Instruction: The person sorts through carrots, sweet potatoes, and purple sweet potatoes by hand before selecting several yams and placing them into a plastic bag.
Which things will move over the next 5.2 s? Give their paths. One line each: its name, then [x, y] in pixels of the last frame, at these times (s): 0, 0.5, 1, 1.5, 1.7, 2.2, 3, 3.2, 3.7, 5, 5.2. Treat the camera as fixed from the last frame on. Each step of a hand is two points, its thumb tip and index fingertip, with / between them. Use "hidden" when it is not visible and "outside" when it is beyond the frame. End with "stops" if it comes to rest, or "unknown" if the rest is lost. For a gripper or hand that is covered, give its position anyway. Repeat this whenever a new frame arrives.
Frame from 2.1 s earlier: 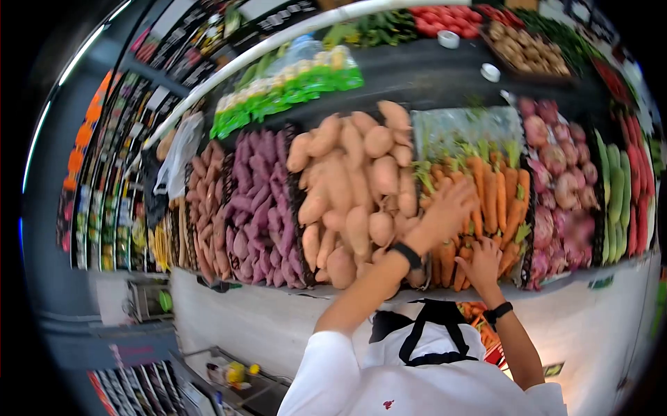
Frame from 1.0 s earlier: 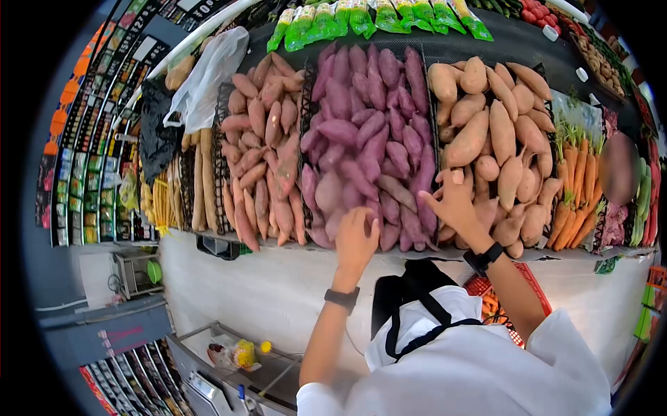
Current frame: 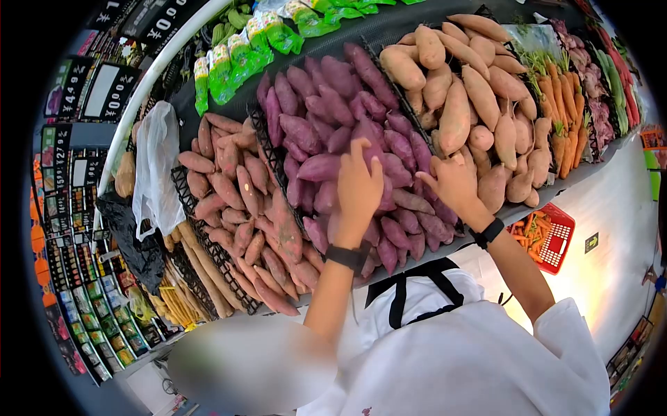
large plump purple sweet potato: [321, 167] [321, 167] [321, 167] [321, 167] [325, 167] [323, 147] [345, 151] stops
slender purple sweet potato: [362, 140] [383, 119] [364, 148] [364, 128] stops
round dusty purple sweet potato: [341, 233] [341, 233] [341, 233] [341, 233] [341, 233] [341, 233] [343, 237] [340, 232] [334, 214] [315, 170] [315, 170]
small purple sweet potato: hidden hidden hidden hidden [441, 204] [441, 204] [441, 204] [453, 219] [374, 198] stops
left hand: [376, 157]/[367, 140] [387, 120]/[379, 106] [375, 200]/[372, 177] [364, 138]/[346, 130] [338, 170]/[327, 147] [337, 148]/[310, 149] [361, 227]/[336, 206] [356, 236]/[337, 206] [349, 224]/[320, 187] [359, 247]/[339, 228] [356, 255]/[337, 236]
right hand: [423, 174]/[436, 165] [445, 218]/[455, 202] [440, 213]/[451, 202] [438, 212]/[449, 198] [438, 212]/[448, 196] [439, 211]/[448, 196] [441, 219]/[455, 202] [451, 231]/[466, 215] [380, 225]/[389, 203] [359, 236]/[359, 209] [356, 235]/[353, 211]

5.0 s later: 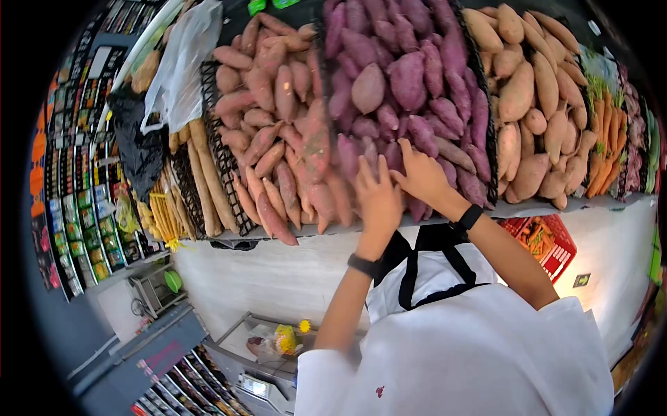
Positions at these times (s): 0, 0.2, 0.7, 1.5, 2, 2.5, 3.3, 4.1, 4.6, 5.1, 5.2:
left hand: [392, 182]/[379, 154] [383, 192]/[371, 164] [285, 241]/[268, 233] [262, 232]/[261, 225] [205, 231]/[195, 222] [218, 235]/[209, 223] [117, 243]/[118, 238] [174, 87]/[184, 88] [176, 95]/[186, 98] [168, 98]/[180, 98] [171, 98]/[183, 94]
right hand: [396, 170]/[403, 142] [391, 170]/[394, 144] [310, 217]/[313, 207] [287, 204]/[292, 200] [218, 218]/[225, 205] [231, 212]/[237, 209] [143, 186]/[154, 177] [176, 91]/[201, 83] [178, 89]/[197, 83] [183, 84]/[195, 86] [187, 83]/[198, 86]

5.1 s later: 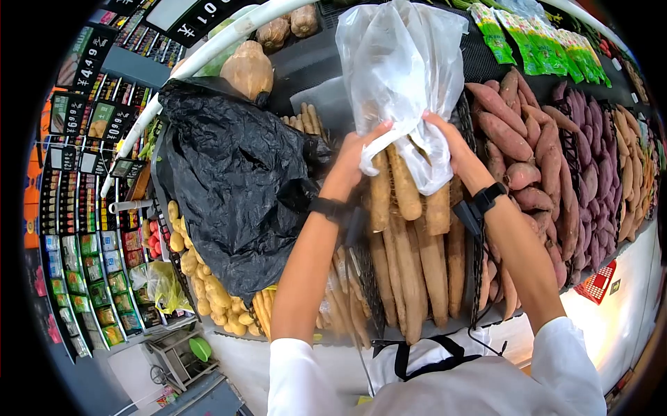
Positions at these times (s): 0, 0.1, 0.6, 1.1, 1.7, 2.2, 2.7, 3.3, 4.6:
white plastic bag of yams: [401, 96] [402, 95] [409, 102] [439, 108] [528, 132] [519, 129] [521, 135] stops
black plastic bag: [235, 182] [235, 182] [235, 182] [235, 182] [235, 182] [235, 182] [243, 192] [190, 213] [191, 264]
left hand: [389, 122]/[390, 129] [396, 125]/[392, 125] [414, 149]/[402, 130] [453, 185]/[427, 156] [552, 190]/[512, 172] [500, 231]/[488, 203] [270, 260]/[263, 245] [183, 279]/[174, 273] [196, 298]/[185, 293]
right hand: [423, 110]/[410, 120] [426, 111]/[410, 121] [431, 130]/[423, 127] [480, 158]/[467, 140] [557, 165]/[549, 149] [557, 161]/[548, 159] [583, 170]/[577, 167] [510, 277]/[513, 272] [425, 279]/[450, 256]

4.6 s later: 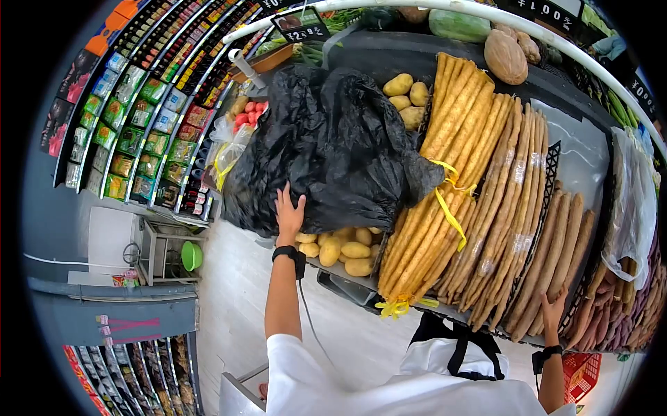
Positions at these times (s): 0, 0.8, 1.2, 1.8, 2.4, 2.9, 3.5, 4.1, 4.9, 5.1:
long slim brown yam: hidden [556, 255] [546, 249] [543, 259] [508, 231] [460, 209] [451, 216] stops
long smooth brown yam: [545, 265] [545, 265] [544, 263] [551, 261] [519, 230] [475, 215] stops
thick rough brown yam: [576, 260] [576, 260] [576, 260] [576, 260] [576, 260] [576, 260] [565, 265] [563, 262] [561, 270] [563, 259]
left hand: [303, 194]/[287, 180] [544, 290]/[548, 278] [546, 279]/[538, 264] [563, 275]/[537, 264] [538, 224]/[525, 218] [488, 217]/[457, 195] [544, 273]/[531, 249] [543, 280]/[537, 253] [549, 278]/[538, 254] [549, 273]/[544, 253]
right hand: [544, 287]/[563, 278] [554, 282]/[564, 277] [555, 282]/[561, 280] [550, 285]/[552, 277] [562, 263]/[570, 251] [557, 279]/[577, 276] [558, 274]/[568, 272] [558, 275]/[564, 273] [556, 276]/[562, 273] [560, 278]/[569, 271]

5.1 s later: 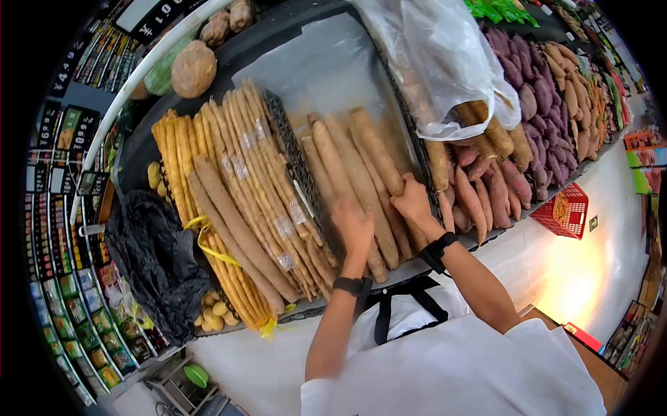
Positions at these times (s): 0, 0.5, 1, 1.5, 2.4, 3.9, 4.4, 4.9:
thick rough brown yam: [386, 172] [329, 192] [230, 229] [239, 230] [251, 223] stops
long pale tan yam: [342, 189] [342, 189] [342, 189] [342, 189] [342, 189] [347, 193] [350, 192] [220, 219]
thick tan yam: [365, 189] [365, 189] [365, 189] [365, 189] [365, 189] [374, 185] [376, 168] [284, 199]
slim pinkish tan yam: [378, 181] [378, 181] [378, 181] [378, 181] [378, 181] [385, 171] [389, 153] [290, 190]
left hand: [368, 205]/[345, 193] [343, 187]/[331, 181] [229, 222]/[203, 220] [240, 228]/[214, 221] [368, 215]/[332, 195] [365, 197]/[323, 196] [365, 185]/[320, 178] [226, 211]/[197, 218]
right hand: [393, 194]/[404, 177] [354, 215]/[357, 192] [366, 211]/[389, 185] [365, 205]/[389, 174] [365, 200]/[388, 166] [367, 194]/[391, 165] [369, 177]/[393, 149] [269, 195]/[291, 178]

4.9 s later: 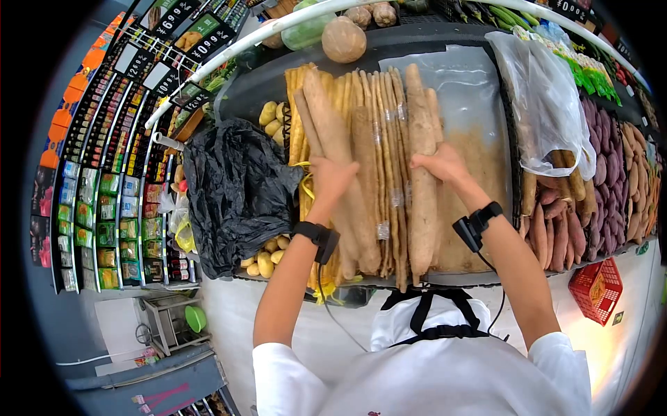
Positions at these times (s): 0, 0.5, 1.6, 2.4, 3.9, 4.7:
thick rough brown yam: [366, 182] [366, 182] [366, 182] [361, 187] [494, 178] [480, 184]
long pale tan yam: [342, 168] [345, 190] [343, 192] [343, 189] [483, 181] [469, 184]
thick tan yam: [422, 168] [448, 166] [414, 185] [414, 185] hidden hidden
slim pinkish tan yam: [437, 161] [462, 170] [424, 194] [424, 194] hidden hidden
left hand: [353, 163]/[317, 159] [354, 187]/[311, 173] [339, 197]/[314, 178] [354, 198]/[323, 193] [491, 180]/[475, 163] [467, 196]/[446, 176]
right hand: [411, 160]/[425, 158] [439, 155]/[461, 153] [371, 187]/[386, 183] [353, 194]/[369, 184] [494, 176]/[501, 172] [480, 198]/[488, 191]

